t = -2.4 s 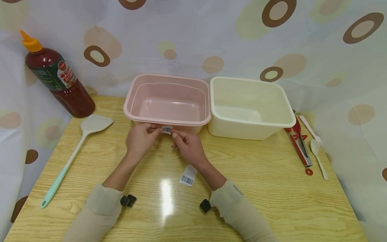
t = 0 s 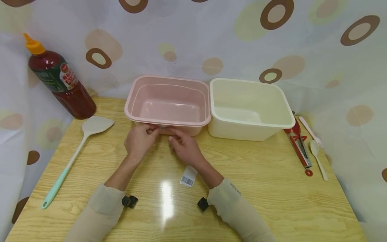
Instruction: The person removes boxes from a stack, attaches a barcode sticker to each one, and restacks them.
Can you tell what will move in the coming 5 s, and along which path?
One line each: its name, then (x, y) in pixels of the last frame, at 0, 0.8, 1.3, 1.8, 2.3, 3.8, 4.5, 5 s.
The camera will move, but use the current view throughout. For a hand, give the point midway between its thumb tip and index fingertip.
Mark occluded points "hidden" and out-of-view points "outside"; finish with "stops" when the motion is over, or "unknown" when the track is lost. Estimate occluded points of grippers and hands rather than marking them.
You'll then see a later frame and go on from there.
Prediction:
left hand: (165, 131) (172, 131) (169, 131) (170, 131) (171, 132) (173, 132) (170, 132) (170, 133)

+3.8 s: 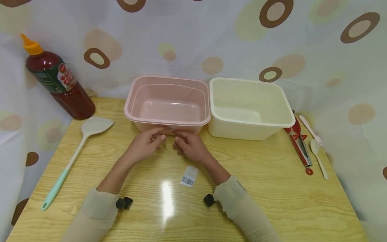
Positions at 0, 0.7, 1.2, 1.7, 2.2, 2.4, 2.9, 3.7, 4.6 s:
barcode sticker: (187, 181) (187, 181) (187, 181) (187, 181) (187, 181) (187, 181) (187, 181) (187, 181) (184, 167)
white sticker backing paper: (189, 175) (189, 175) (189, 175) (189, 175) (189, 175) (189, 175) (189, 175) (189, 175) (187, 162)
left hand: (173, 132) (169, 132) (169, 133) (166, 131) (166, 134) (168, 136) (174, 144) (188, 166) (190, 165)
right hand: (179, 134) (176, 131) (176, 132) (179, 132) (190, 138) (196, 141) (205, 148) (204, 159) (203, 159)

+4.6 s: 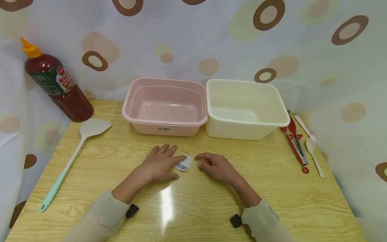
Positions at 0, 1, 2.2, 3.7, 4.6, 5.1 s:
barcode sticker: (182, 167) (180, 164) (183, 148) (194, 152) (194, 158) (191, 151)
white sticker backing paper: (185, 162) (184, 160) (188, 147) (197, 146) (196, 153) (191, 148)
left hand: (188, 165) (187, 163) (187, 148) (199, 148) (201, 154) (193, 151)
right hand: (201, 159) (193, 159) (201, 148) (205, 147) (204, 152) (204, 150)

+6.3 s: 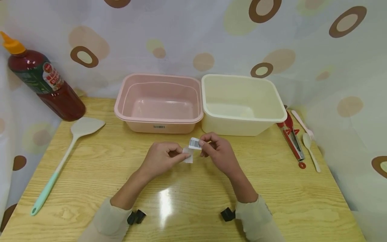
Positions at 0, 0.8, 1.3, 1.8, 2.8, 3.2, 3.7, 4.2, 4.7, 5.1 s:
barcode sticker: (195, 144) (218, 134) (226, 137) (231, 138) (238, 133) (240, 132) (242, 130) (244, 130) stops
white sticker backing paper: (188, 156) (186, 175) stops
left hand: (192, 156) (189, 164) (204, 145) (228, 134) (236, 130) (237, 131) (241, 132) (243, 132) (244, 133) (244, 135)
right hand: (204, 141) (226, 133) (233, 135) (235, 137) (245, 132) (247, 130) (249, 129) stops

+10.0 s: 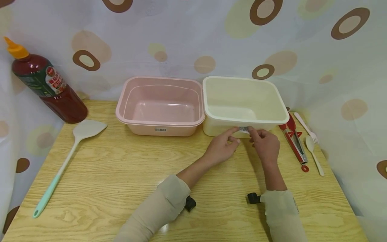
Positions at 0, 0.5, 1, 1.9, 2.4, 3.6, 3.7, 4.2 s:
left hand: (243, 133) (245, 132) (240, 135) (239, 140) (239, 138) (241, 136) (240, 136) (234, 137)
right hand: (252, 131) (251, 132) (247, 137) (243, 135) (251, 134) (252, 138) (252, 138) (256, 138)

